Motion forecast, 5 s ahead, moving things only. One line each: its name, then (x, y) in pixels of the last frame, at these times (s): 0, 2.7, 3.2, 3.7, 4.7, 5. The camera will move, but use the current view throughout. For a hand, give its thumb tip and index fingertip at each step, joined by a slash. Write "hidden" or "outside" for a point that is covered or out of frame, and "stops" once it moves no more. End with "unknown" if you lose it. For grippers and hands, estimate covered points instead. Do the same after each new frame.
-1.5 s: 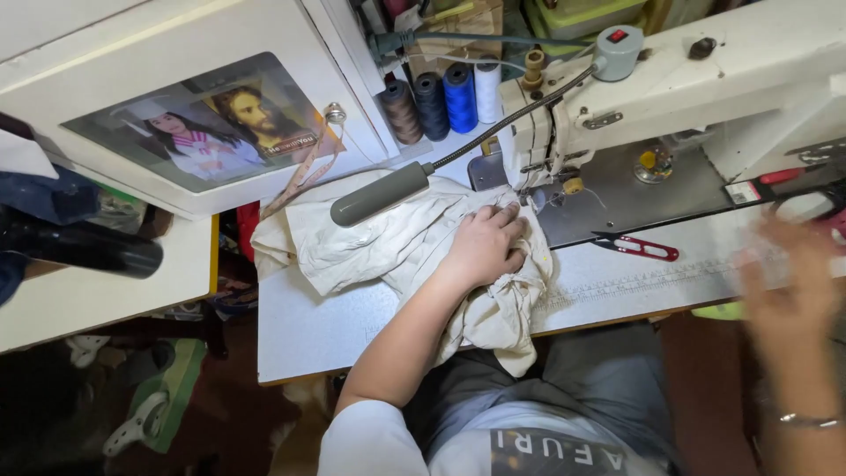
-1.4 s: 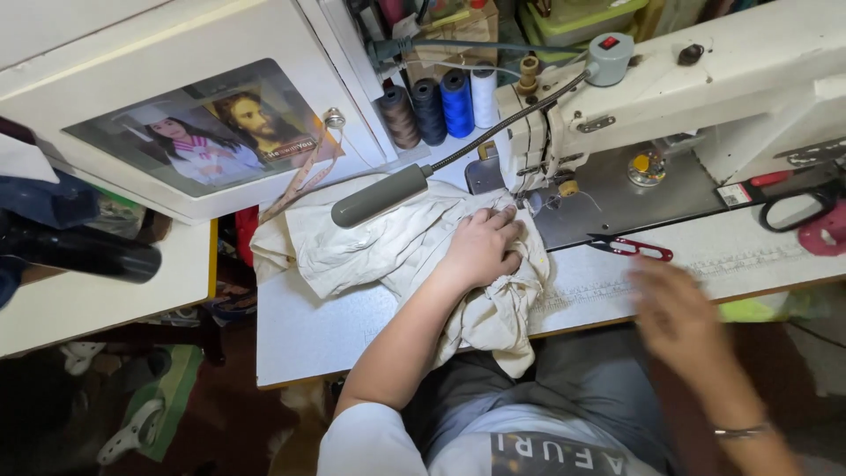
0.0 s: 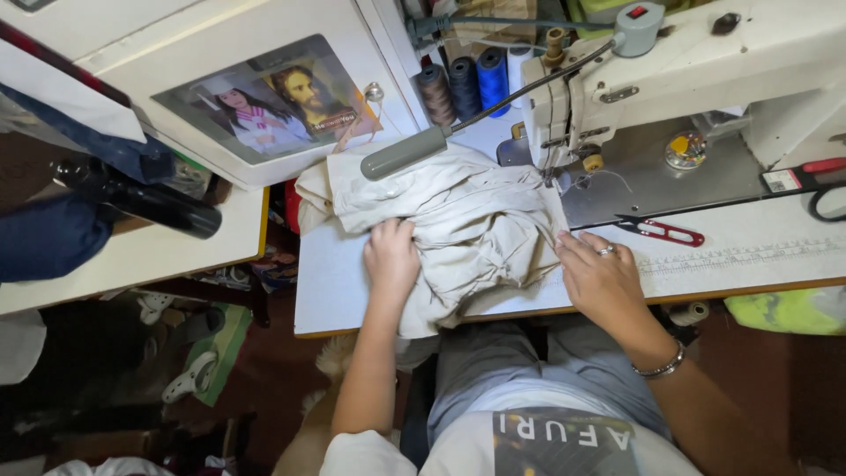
left hand: (409, 243)/(414, 237) (557, 240)/(549, 200) (559, 246)/(551, 207) (558, 240)/(551, 203) (539, 231)/(547, 222) (544, 234)/(550, 219)

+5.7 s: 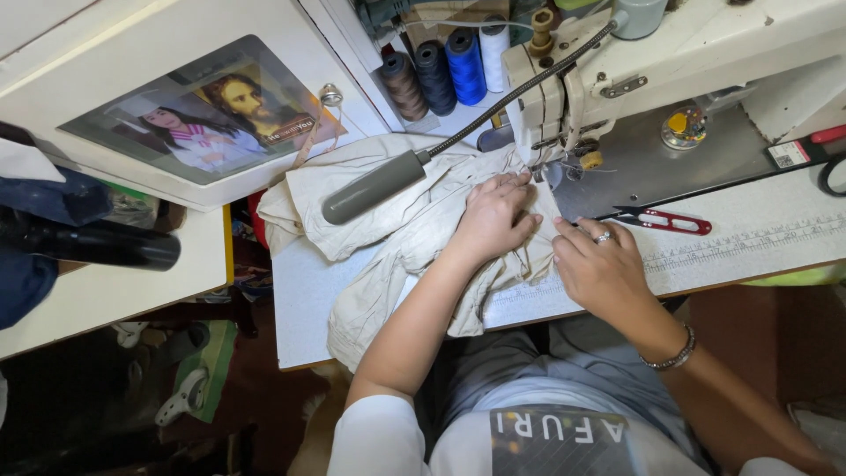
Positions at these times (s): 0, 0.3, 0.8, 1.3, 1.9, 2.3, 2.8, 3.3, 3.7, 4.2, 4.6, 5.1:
cream fabric garment: (407, 235) (406, 229) (400, 218) (412, 217) (412, 217) (412, 217) (396, 211) (420, 211) (405, 217) (407, 222) stops
left hand: (535, 221)/(533, 193) (530, 206)/(522, 178) (522, 189)/(516, 162) (494, 437)/(520, 414) outside (466, 382)/(460, 337) (429, 267)/(390, 215) (336, 180)/(332, 163) (512, 262)/(522, 233) (509, 235)/(497, 225) (508, 220)/(500, 210) (503, 215)/(515, 206)
right hand: (558, 252)/(556, 247) (545, 244)/(551, 235) (535, 229)/(542, 217) (545, 296)/(535, 270) (545, 421)/(533, 402) (529, 318)/(528, 288) (489, 243)/(489, 242) (508, 295)/(502, 299) (526, 308)/(522, 307) (550, 294)/(539, 286) (553, 267)/(539, 248) (552, 262)/(540, 248)

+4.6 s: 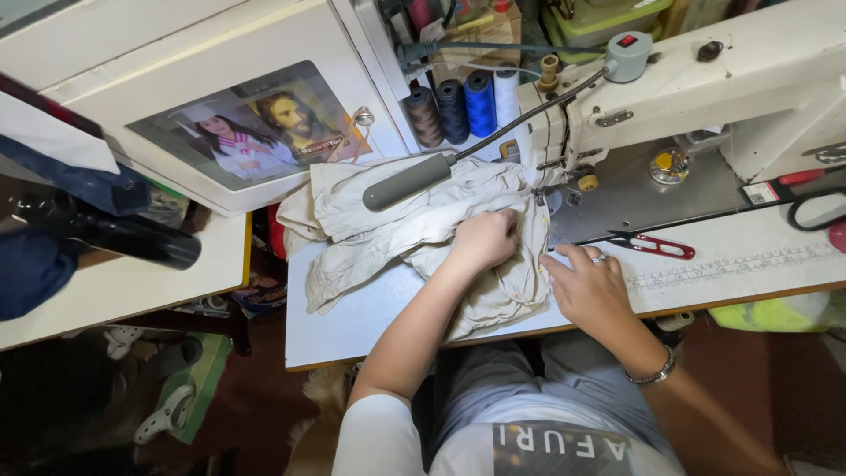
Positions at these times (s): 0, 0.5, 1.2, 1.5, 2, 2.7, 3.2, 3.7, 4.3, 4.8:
left hand: (517, 235)/(510, 227) (513, 230)/(524, 222) (520, 253)/(537, 238) (522, 254)/(534, 243) (537, 253)/(535, 246) (524, 271)/(529, 262) (507, 248)/(500, 246) (522, 256)/(521, 255) (515, 220)/(527, 216) (515, 226)/(534, 222)
right hand: (557, 279)/(545, 262) (556, 275)/(546, 262) (551, 223)/(549, 221) (549, 218)/(554, 223) (700, 172)/(700, 170) (574, 223)/(554, 213) (538, 227)/(530, 213) (546, 228)/(541, 231) (563, 253)/(559, 242) (566, 239)/(554, 229)

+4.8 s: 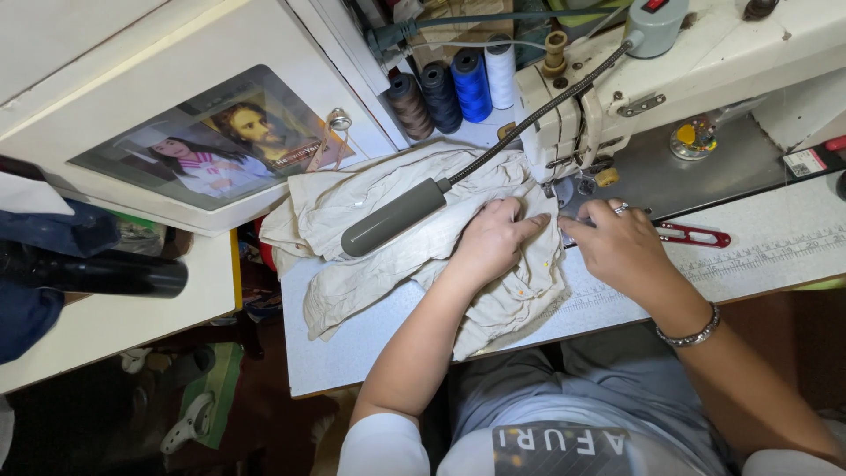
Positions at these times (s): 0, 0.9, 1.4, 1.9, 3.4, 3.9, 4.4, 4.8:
left hand: (522, 229)/(543, 223) (547, 256)/(551, 228) (556, 260)/(554, 224) (556, 250)/(552, 218) (553, 235)/(546, 202) (553, 239)/(548, 209) stops
right hand: (580, 238)/(565, 227) (595, 233)/(573, 225) (604, 232)/(573, 222) (593, 221)/(570, 215) outside/(822, 438) unknown

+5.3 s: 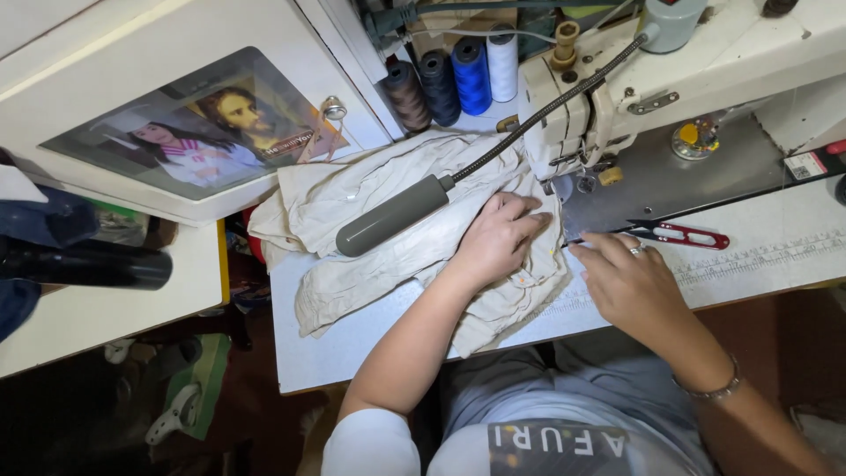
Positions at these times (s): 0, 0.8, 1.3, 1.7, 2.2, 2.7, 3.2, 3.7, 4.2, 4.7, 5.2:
yellow-headed sewing pin: (553, 251) (553, 251) (553, 251) (553, 251) (553, 251) (553, 251) (553, 251) (553, 251) (553, 251) (540, 223) hidden
left hand: (536, 230)/(547, 220) (540, 249)/(546, 224) (540, 245)/(541, 226) (528, 229)/(540, 221) (528, 234)/(546, 230) (525, 234)/(545, 227) (524, 214)/(537, 208) (516, 205)/(534, 196) (547, 251)/(542, 226) (552, 260)/(545, 212) (554, 262)/(544, 212)
right hand: (588, 275)/(575, 253) (567, 237)/(561, 234) (576, 252)/(566, 250) (571, 251)/(567, 237) (576, 250)/(564, 239) (581, 248)/(564, 236) (581, 226)/(560, 217) (579, 219)/(561, 205) (569, 250)/(559, 240) (560, 214)/(562, 215) (565, 218)/(565, 218)

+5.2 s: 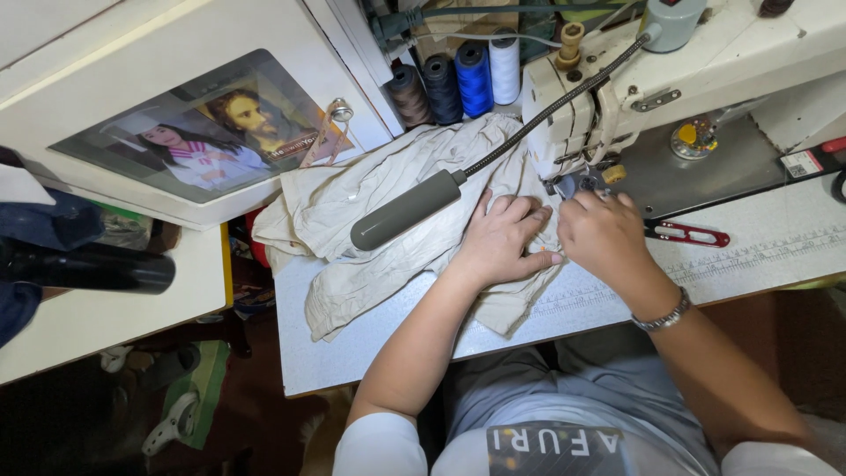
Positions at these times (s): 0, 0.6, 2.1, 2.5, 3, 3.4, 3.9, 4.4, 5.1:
left hand: (559, 261)/(548, 212) (562, 269)/(549, 209) (566, 258)/(550, 203) (562, 247)/(543, 196) (546, 250)/(543, 227) (549, 236)/(542, 228) (539, 220)/(541, 215) (521, 204)/(523, 206) (554, 226)/(536, 210)
right hand: (569, 218)/(569, 219) (715, 146)/(714, 142) (591, 227)/(569, 220) (590, 215)/(567, 209) (576, 220)/(563, 211) (578, 258)/(568, 253) (525, 321)/(514, 297) (492, 298)/(488, 262) (555, 217)/(552, 212)

